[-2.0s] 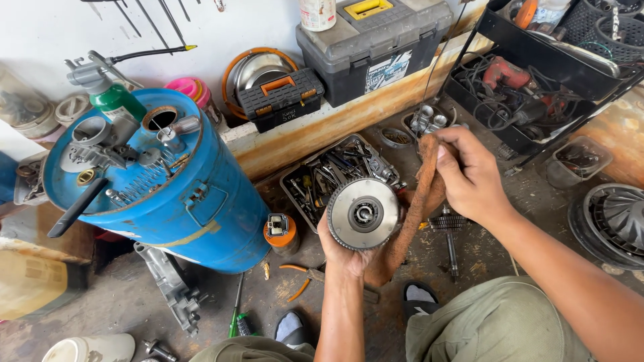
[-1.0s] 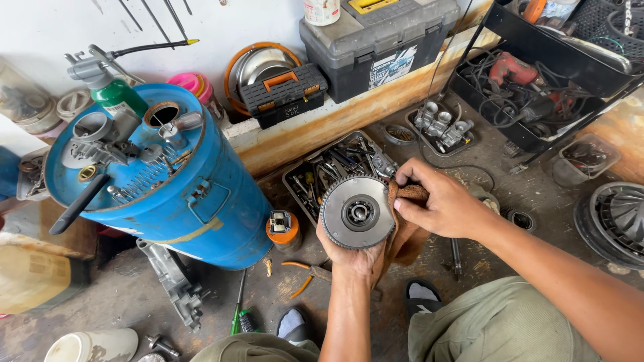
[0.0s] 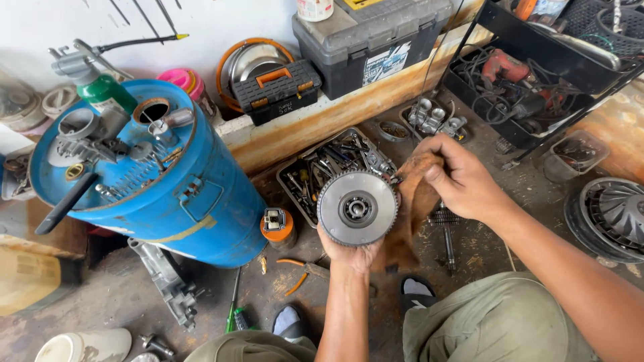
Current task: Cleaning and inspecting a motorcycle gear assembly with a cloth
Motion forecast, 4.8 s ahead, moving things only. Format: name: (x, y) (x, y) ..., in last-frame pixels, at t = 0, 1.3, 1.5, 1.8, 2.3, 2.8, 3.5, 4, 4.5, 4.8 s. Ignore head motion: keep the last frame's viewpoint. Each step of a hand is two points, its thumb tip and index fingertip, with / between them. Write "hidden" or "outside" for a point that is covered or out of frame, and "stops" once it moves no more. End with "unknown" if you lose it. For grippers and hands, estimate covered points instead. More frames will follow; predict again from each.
brown cloth: (411, 209) (386, 221) (387, 238) (390, 262) (397, 226) (386, 248) (397, 241) (373, 232) (379, 279) (396, 232)
left hand: (307, 204)/(323, 205) (327, 193)/(350, 195) (326, 195)/(349, 195) (322, 197)/(345, 196) (328, 199)/(350, 198) (318, 200)/(345, 193) (320, 206)/(341, 193) (319, 213)/(329, 195) (324, 210)/(315, 200) (325, 208)/(322, 200)
right hand: (422, 167)/(414, 160) (390, 219)/(375, 206) (386, 221)/(371, 215) (379, 229)/(368, 225) (395, 207)/(395, 197) (376, 226)/(364, 224) (403, 197)/(396, 194) (367, 230)/(361, 226) (363, 229)/(353, 227) (408, 187)/(395, 189)

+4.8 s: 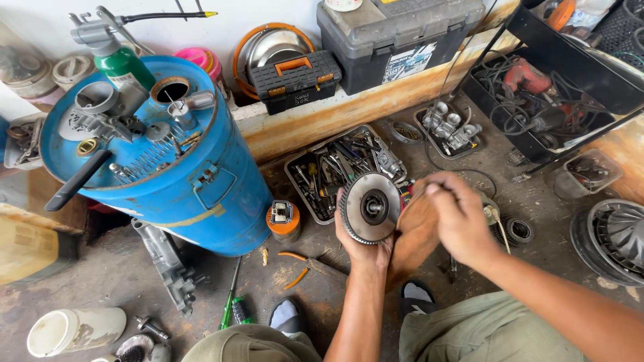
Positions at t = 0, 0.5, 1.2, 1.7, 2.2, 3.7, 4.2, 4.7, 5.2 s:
steel gear cluster on a shaft: (370, 208) (366, 206) (376, 209) (378, 211) (371, 212) (385, 190) (358, 204) (364, 205) (368, 207)
brown cloth: (414, 231) (428, 218) (407, 228) (404, 241) (409, 239) (407, 255) (453, 235) (423, 247) (415, 209)
left hand: (340, 201)/(337, 193) (336, 197)/(334, 182) (349, 196)/(337, 182) (356, 194)/(335, 177) (339, 194)/(354, 185) (366, 198)/(359, 174) (334, 201)/(327, 185) (342, 201)/(348, 193) (354, 202)/(366, 198)
right hand: (430, 186)/(416, 187) (432, 182)/(441, 159) (384, 221)/(397, 169) (386, 222)/(389, 181) (403, 192)/(395, 176) (402, 187)/(397, 205) (423, 184)/(420, 180) (410, 197)/(410, 188) (400, 222)/(402, 205)

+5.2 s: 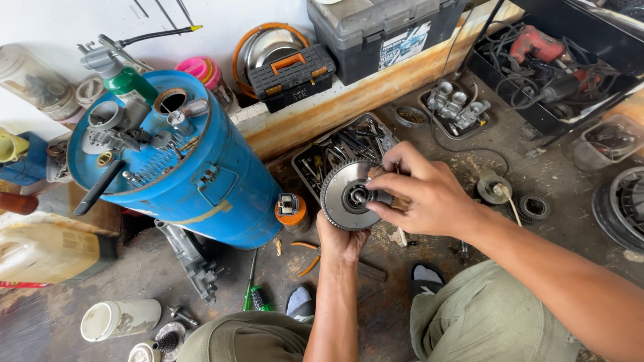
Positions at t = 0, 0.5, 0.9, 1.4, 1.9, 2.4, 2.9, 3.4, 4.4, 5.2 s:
brown cloth: (387, 193) (397, 244) (386, 214) (402, 239) (398, 236) (395, 234) (401, 232) (397, 233) (398, 237) (398, 238)
right hand: (375, 206)/(374, 190) (370, 202)/(368, 200) (368, 205)/(365, 198) (368, 203)/(367, 192) (364, 201)/(366, 194) (372, 197)/(370, 189) (372, 197)/(368, 175) (368, 195)/(367, 193) stops

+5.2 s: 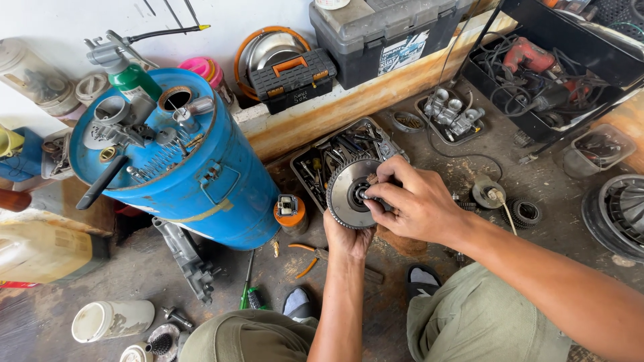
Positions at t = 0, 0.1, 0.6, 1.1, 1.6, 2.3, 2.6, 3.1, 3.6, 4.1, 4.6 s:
left hand: (334, 188)/(351, 184) (334, 189)/(351, 184) (334, 188)/(351, 183) (333, 189)/(347, 180) (322, 191)/(300, 174) (318, 191)/(301, 174) (317, 192)/(302, 175) (318, 192)/(305, 176) (319, 191)/(306, 176) (319, 191)/(307, 176) (322, 192)/(309, 181)
right hand: (373, 199)/(372, 196) (373, 199)/(373, 197) (373, 201)/(372, 199) (372, 201)/(372, 198) (375, 206)/(386, 202) (371, 202)/(380, 208) (370, 202)/(380, 207) (372, 203)/(382, 209) (372, 203)/(383, 210) (372, 201)/(380, 205) (373, 201)/(381, 204)

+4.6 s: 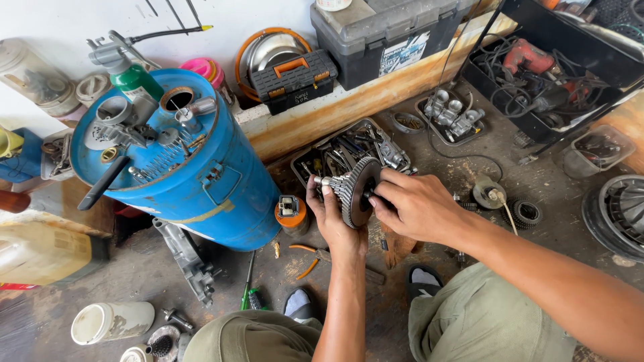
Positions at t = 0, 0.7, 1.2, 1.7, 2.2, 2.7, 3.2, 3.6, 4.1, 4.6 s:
steel gear cluster on a shaft: (356, 191) (342, 192) (343, 191) (325, 197) (327, 190) (313, 172) (305, 201) (300, 231) (321, 249) (273, 277)
brown cloth: (399, 242) (454, 194) (433, 128) (359, 153) (354, 158) stops
left hand: (324, 190)/(311, 180) (312, 191)/(307, 179) (317, 192)/(319, 183) (301, 198)/(302, 190) (298, 189)/(289, 176) (268, 161)/(242, 127) (249, 193)/(237, 148) (270, 232)/(255, 201) (291, 245)/(285, 222) (245, 297)/(225, 257)
right hand: (375, 199)/(383, 202) (471, 143)/(460, 130) (455, 58)/(450, 51) (377, 114)/(374, 107) (334, 188)/(328, 147) (329, 154)/(300, 125) (327, 175)/(293, 157) (319, 216)/(284, 203) (335, 245)/(313, 217) (295, 263)/(271, 225)

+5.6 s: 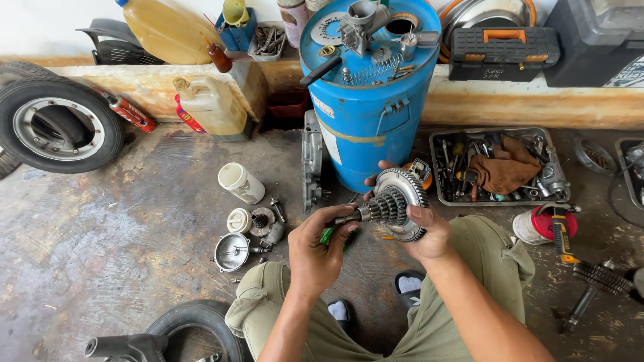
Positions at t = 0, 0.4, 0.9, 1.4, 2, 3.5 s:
left hand: (353, 221)/(350, 212) (346, 224)/(345, 220) (341, 229)/(339, 223) (337, 226)/(342, 229) (337, 222)/(342, 224) (330, 217)/(342, 223)
right hand: (414, 212)/(382, 162) (404, 225)/(391, 160) (395, 228)/(384, 163) (387, 230)/(381, 166) (383, 226)/(384, 167) (382, 223)/(387, 166)

